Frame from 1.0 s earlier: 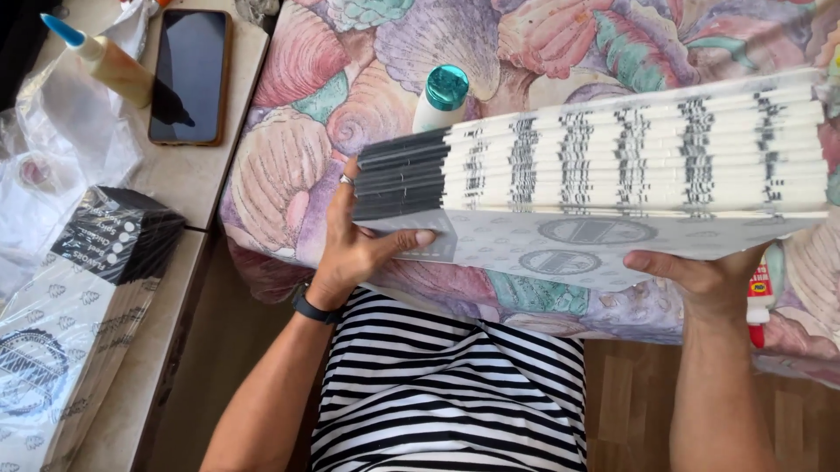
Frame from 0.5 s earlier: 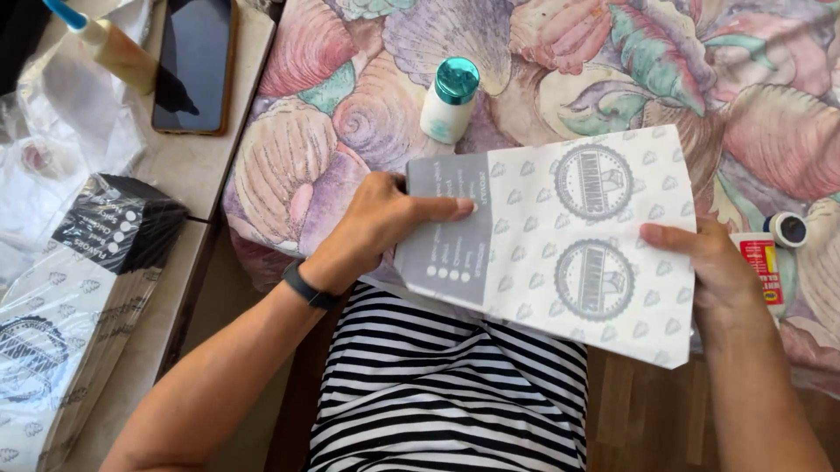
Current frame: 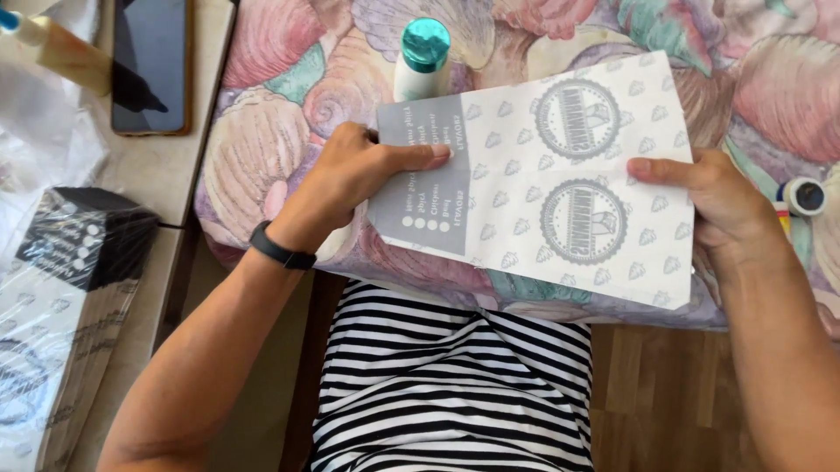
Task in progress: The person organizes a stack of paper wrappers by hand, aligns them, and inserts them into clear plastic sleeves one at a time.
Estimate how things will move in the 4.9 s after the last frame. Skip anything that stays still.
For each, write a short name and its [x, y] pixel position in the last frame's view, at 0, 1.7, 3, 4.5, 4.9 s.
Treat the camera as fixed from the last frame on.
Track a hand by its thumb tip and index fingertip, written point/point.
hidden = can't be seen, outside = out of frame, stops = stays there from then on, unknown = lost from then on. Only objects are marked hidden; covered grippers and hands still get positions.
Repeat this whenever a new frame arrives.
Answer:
loose stack of printed paper wrappers: [538, 184] [455, 232] stops
left hand: [446, 156]/[430, 153] [237, 377]/[228, 349] outside outside outside
right hand: [631, 170]/[624, 154] [418, 160]/[425, 182] outside outside outside

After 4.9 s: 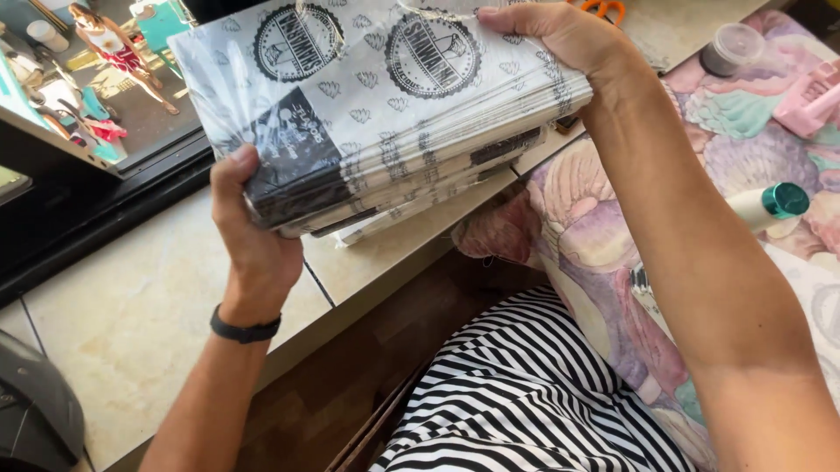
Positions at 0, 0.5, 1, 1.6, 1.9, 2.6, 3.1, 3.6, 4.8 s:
loose stack of printed paper wrappers: [807, 302] [807, 302] [807, 302] [807, 302] [807, 302] [807, 302] [807, 302] [807, 302] outside
wide plastic-wrapped pack of wrappers: [381, 98] [401, 120] [425, 116] [279, 206] [206, 239] [206, 209] [206, 209] [195, 215] hidden
narrow plastic-wrapped pack of wrappers: [427, 199] [424, 205] [461, 200] [291, 309] [243, 331] [254, 289] [269, 287] [251, 295] hidden
left hand: [244, 151]/[278, 135] [296, 180]/[318, 171] [300, 185]/[328, 192] [158, 301]/[171, 294] [98, 345]/[122, 332] [44, 299]/[95, 263] [215, 327]/[129, 306] unknown
right hand: [478, 22]/[461, 36] [482, 72]/[471, 77] [512, 81]/[497, 100] [343, 173]/[347, 181] [256, 194]/[292, 209] [268, 128]/[331, 132] [361, 247]/[337, 191] [442, 162]/[452, 131] [784, 467]/outside

